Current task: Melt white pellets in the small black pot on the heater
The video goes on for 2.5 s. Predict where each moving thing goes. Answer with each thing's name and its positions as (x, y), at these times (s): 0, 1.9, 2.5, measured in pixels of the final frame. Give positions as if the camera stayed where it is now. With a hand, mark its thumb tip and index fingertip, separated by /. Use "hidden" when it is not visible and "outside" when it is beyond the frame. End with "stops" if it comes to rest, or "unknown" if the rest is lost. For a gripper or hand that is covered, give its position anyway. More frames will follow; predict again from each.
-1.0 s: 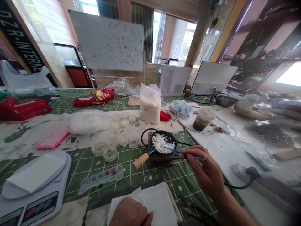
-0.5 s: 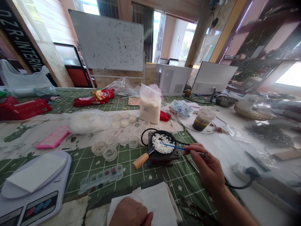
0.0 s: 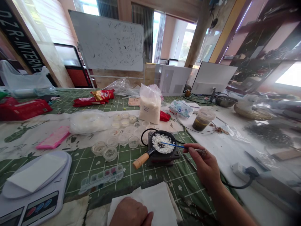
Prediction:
right hand: (189, 149)/(184, 146) (197, 146)/(192, 145) (197, 145)/(192, 145)

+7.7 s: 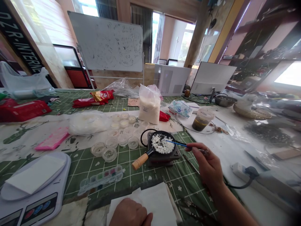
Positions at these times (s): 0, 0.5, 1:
thin blue stirring stick: (182, 144) (184, 150) (180, 151)
right hand: (193, 148)/(187, 146) (190, 158)/(186, 153) (191, 158)/(186, 154)

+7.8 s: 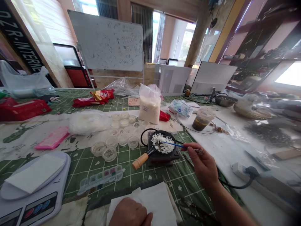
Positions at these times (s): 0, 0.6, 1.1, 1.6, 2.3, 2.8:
thin blue stirring stick: (178, 146) (167, 147) (179, 147) (180, 145) (185, 144) (178, 146)
right hand: (187, 150)/(182, 146) (180, 155)/(174, 149) (191, 149)/(185, 148) (191, 151)/(186, 147) (192, 142)/(187, 142) (185, 147)/(182, 148)

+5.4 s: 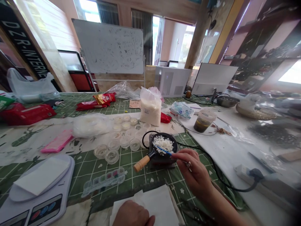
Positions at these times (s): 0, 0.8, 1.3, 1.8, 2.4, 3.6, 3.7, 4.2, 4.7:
thin blue stirring stick: (168, 153) (177, 149) (182, 148) (179, 152) (180, 151) (179, 147) (184, 147) (182, 150) (182, 149)
right hand: (182, 161)/(176, 155) (185, 157)/(180, 151) (190, 154)/(185, 150) (191, 153)/(185, 151) (194, 150)/(188, 150) (192, 148)/(188, 147) stops

